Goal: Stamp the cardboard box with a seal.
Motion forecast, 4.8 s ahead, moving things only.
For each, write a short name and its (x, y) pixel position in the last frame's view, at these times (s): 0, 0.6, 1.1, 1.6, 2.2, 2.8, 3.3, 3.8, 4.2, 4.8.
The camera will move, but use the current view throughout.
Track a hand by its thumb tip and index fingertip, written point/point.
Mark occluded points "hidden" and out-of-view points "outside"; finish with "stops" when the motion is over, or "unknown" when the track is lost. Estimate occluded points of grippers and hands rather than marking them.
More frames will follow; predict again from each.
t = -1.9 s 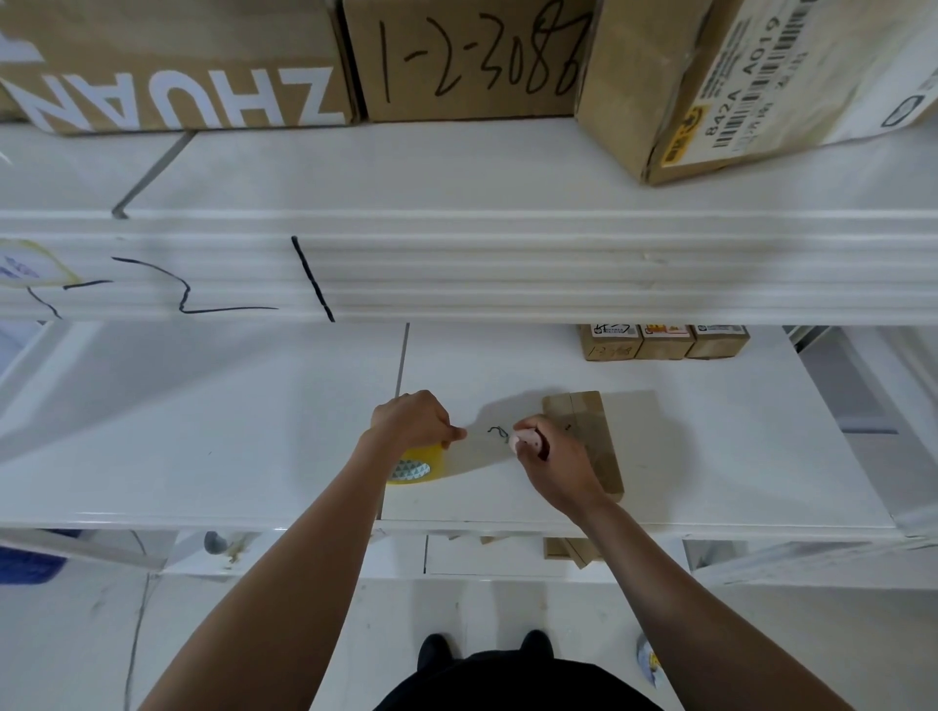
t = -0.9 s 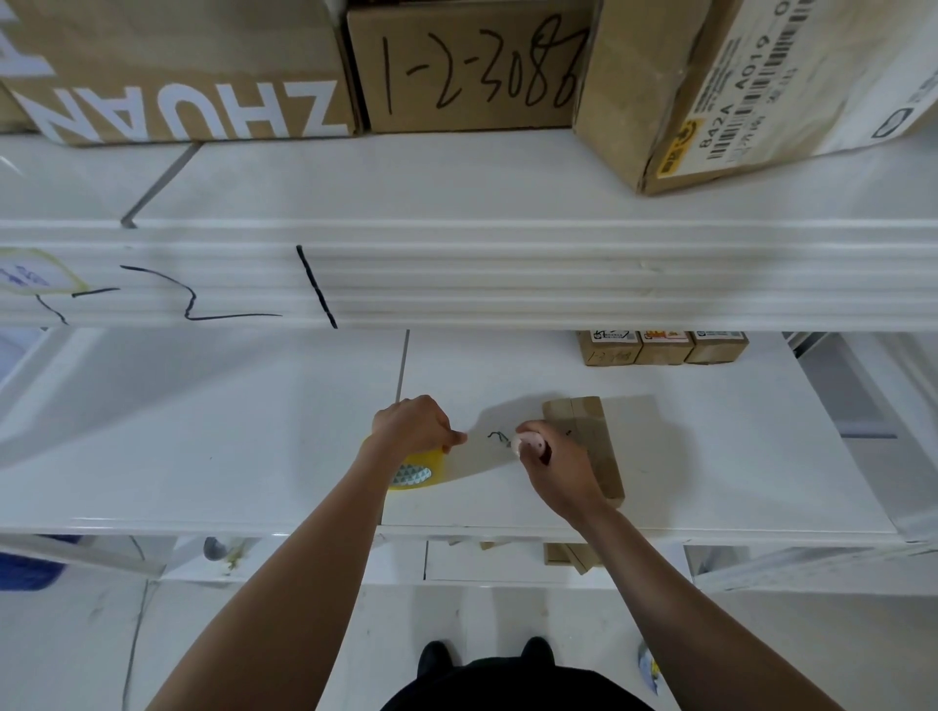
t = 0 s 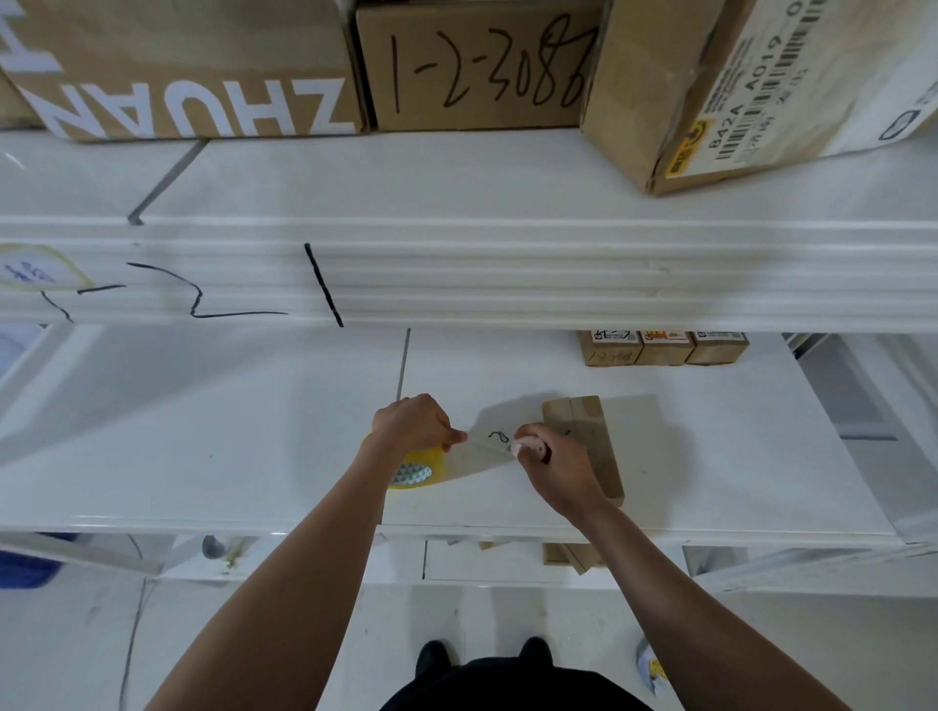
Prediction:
small round pink cutter: (529, 447) (535, 449) (539, 450) (533, 446) (532, 447) (536, 448) (536, 449) (540, 450) (567, 419) (630, 460)
right hand: (523, 447)/(514, 450) (527, 451)/(519, 454) (527, 451)/(518, 460) (527, 443)/(519, 438) (525, 449)/(517, 454) (523, 446)/(514, 453) (523, 449)/(514, 455) (531, 445)/(520, 454) (566, 413)/(562, 406) (628, 453)/(630, 468)

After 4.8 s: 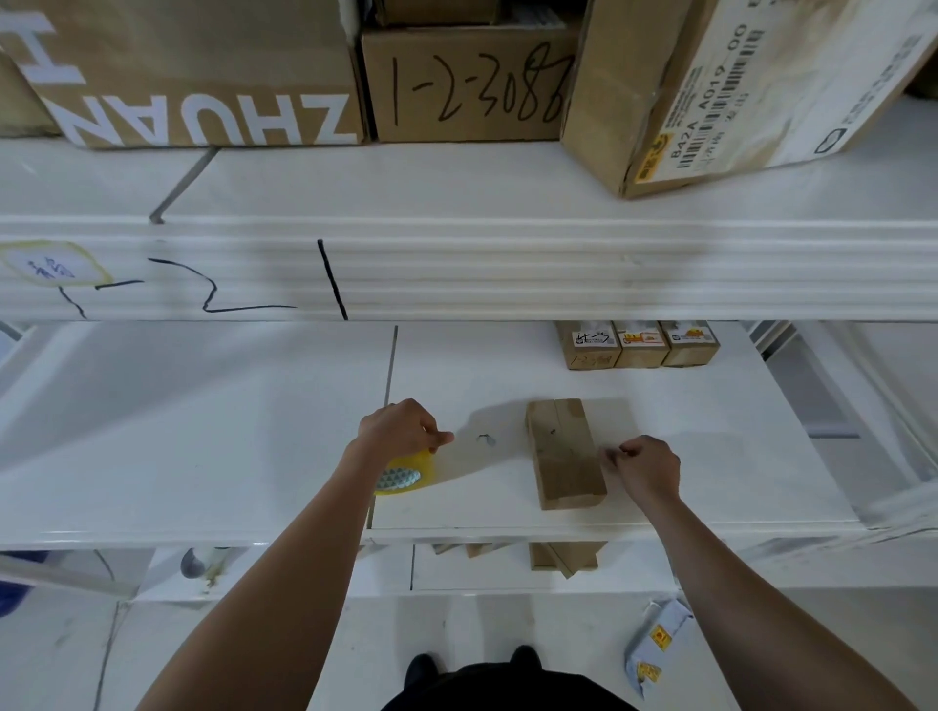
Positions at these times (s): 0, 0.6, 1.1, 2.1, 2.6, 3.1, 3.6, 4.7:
small round pink cutter: (613, 457) hidden hidden hidden (615, 465) (615, 465) (615, 465) (610, 409)
right hand: (610, 451)/(613, 466) (494, 454)/(494, 435) (495, 453)/(501, 451) (501, 452)/(496, 423) (546, 432)/(565, 409) (531, 446)/(562, 410) (529, 451)/(557, 413) (607, 411)/(616, 402)

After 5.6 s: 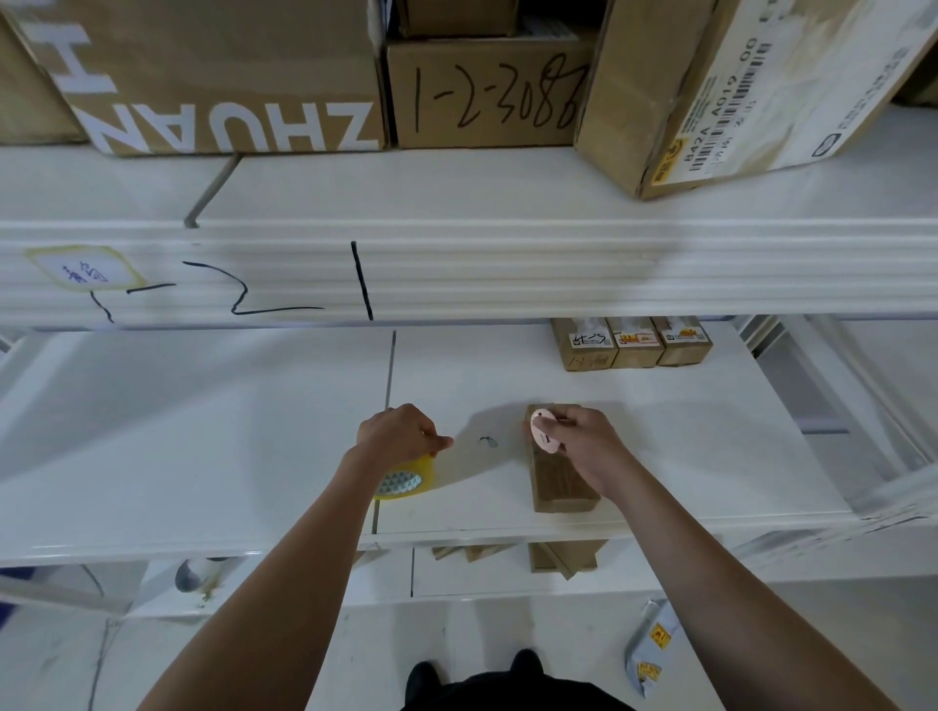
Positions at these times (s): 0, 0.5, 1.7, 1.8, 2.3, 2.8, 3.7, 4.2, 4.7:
small round pink cutter: (545, 430) (535, 423) (529, 442) (530, 444) (530, 447) (527, 445) (528, 453) (529, 456) (539, 445)
right hand: (535, 419)/(531, 413) (530, 433)/(527, 418) (524, 439)/(525, 432) (524, 442)/(524, 435) (522, 443)/(524, 437) (519, 441)/(522, 435) (522, 452)/(517, 454) (524, 454)/(521, 464) (541, 443)/(536, 433)

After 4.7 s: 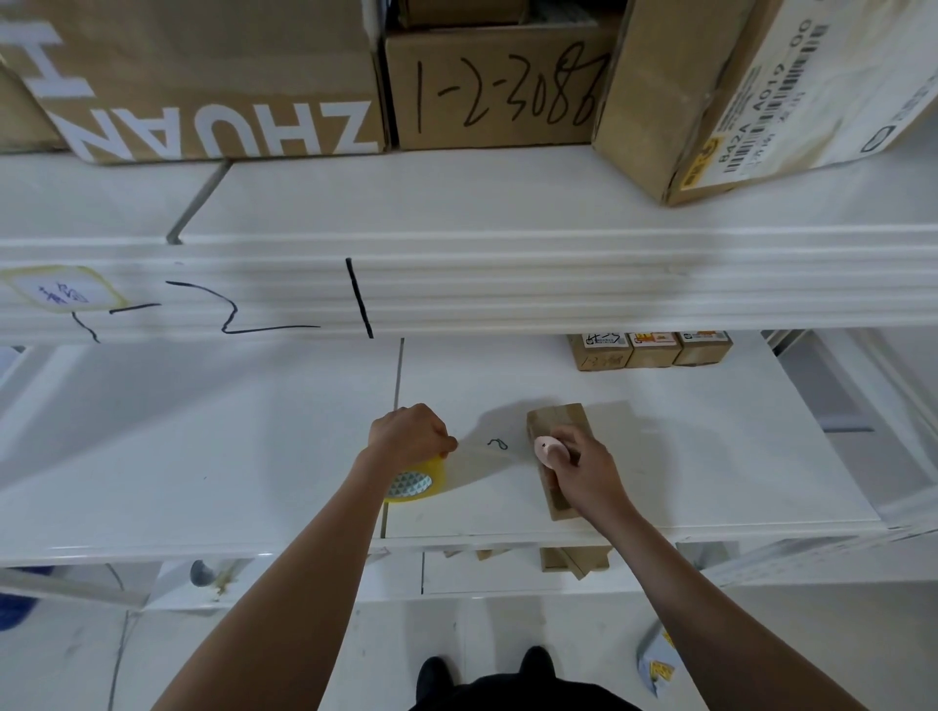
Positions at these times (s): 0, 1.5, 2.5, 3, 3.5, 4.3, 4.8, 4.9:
small round pink cutter: (551, 450) (541, 452) (536, 460) (536, 464) (536, 467) stops
left hand: (449, 441)/(439, 453) (470, 444)/(434, 456) (465, 446)/(434, 455) stops
right hand: (552, 447)/(547, 437) (534, 448)/(531, 441) (529, 456)/(524, 450) (530, 461)/(528, 466) (527, 464)/(527, 474) (528, 473)/(530, 484) (529, 480)/(523, 479) (530, 482)/(525, 481)

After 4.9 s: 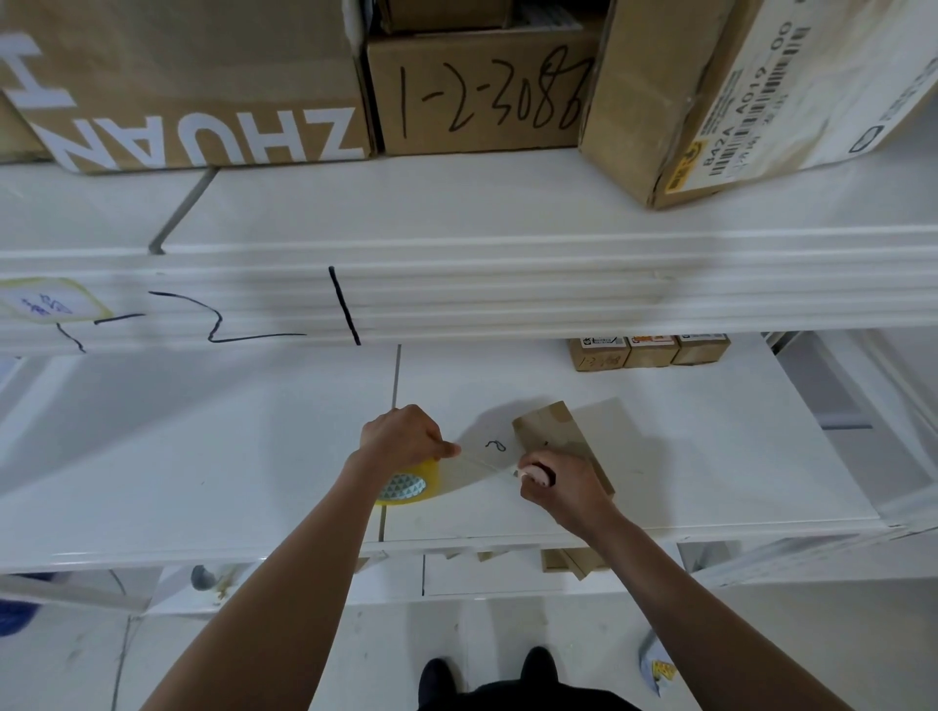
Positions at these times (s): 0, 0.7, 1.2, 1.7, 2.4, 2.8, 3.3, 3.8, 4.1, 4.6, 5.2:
small round pink cutter: (535, 474) (548, 463) (559, 422) (546, 395) (552, 393) (537, 397) (532, 428) (527, 448) stops
right hand: (527, 484)/(523, 483) (539, 466)/(534, 458) (564, 422)/(553, 409) (552, 396)/(555, 392) (559, 390)/(558, 390) (539, 389)/(528, 394) (528, 423)/(529, 428) (524, 444)/(522, 437) (525, 445)/(522, 434) (518, 445)/(514, 440) (522, 449)/(512, 450)

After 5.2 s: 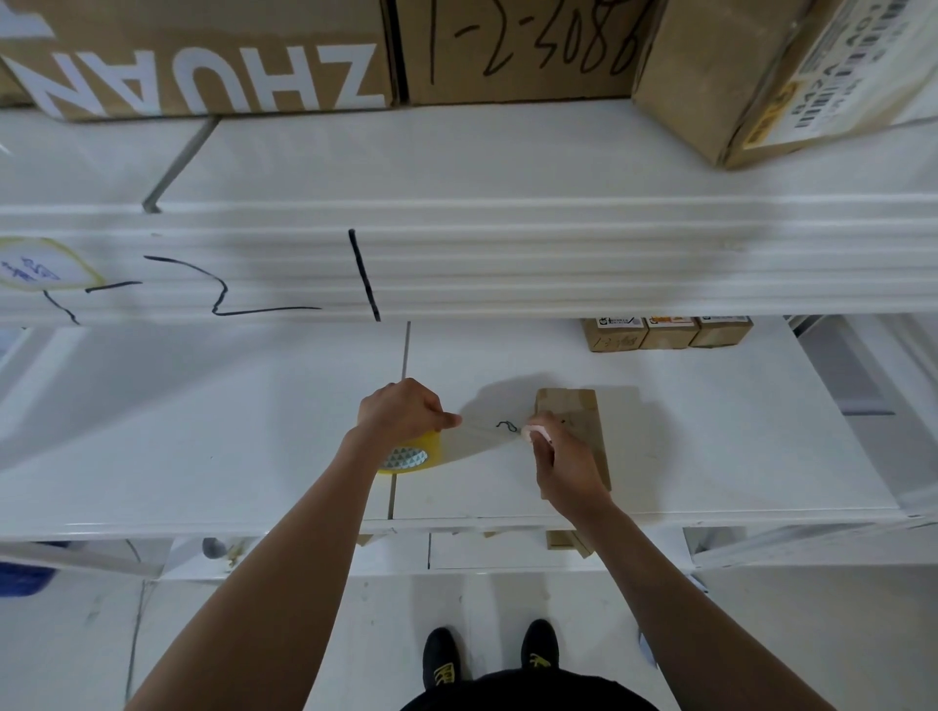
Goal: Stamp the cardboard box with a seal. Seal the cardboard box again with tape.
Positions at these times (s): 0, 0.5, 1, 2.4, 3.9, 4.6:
yellow tape roll: (407, 450) (408, 450) (408, 451) (428, 463) (412, 512) (441, 547)
left hand: (460, 413)/(434, 426) (459, 412)/(436, 424) (460, 415)/(433, 427) (467, 409)/(451, 433) (449, 494)/(449, 470) (465, 520)/(466, 492)
right hand: (535, 431)/(525, 432) (545, 433)/(531, 439) (536, 426)/(534, 426) (636, 433)/(658, 431) (500, 443)/(503, 449) (469, 441)/(468, 447)

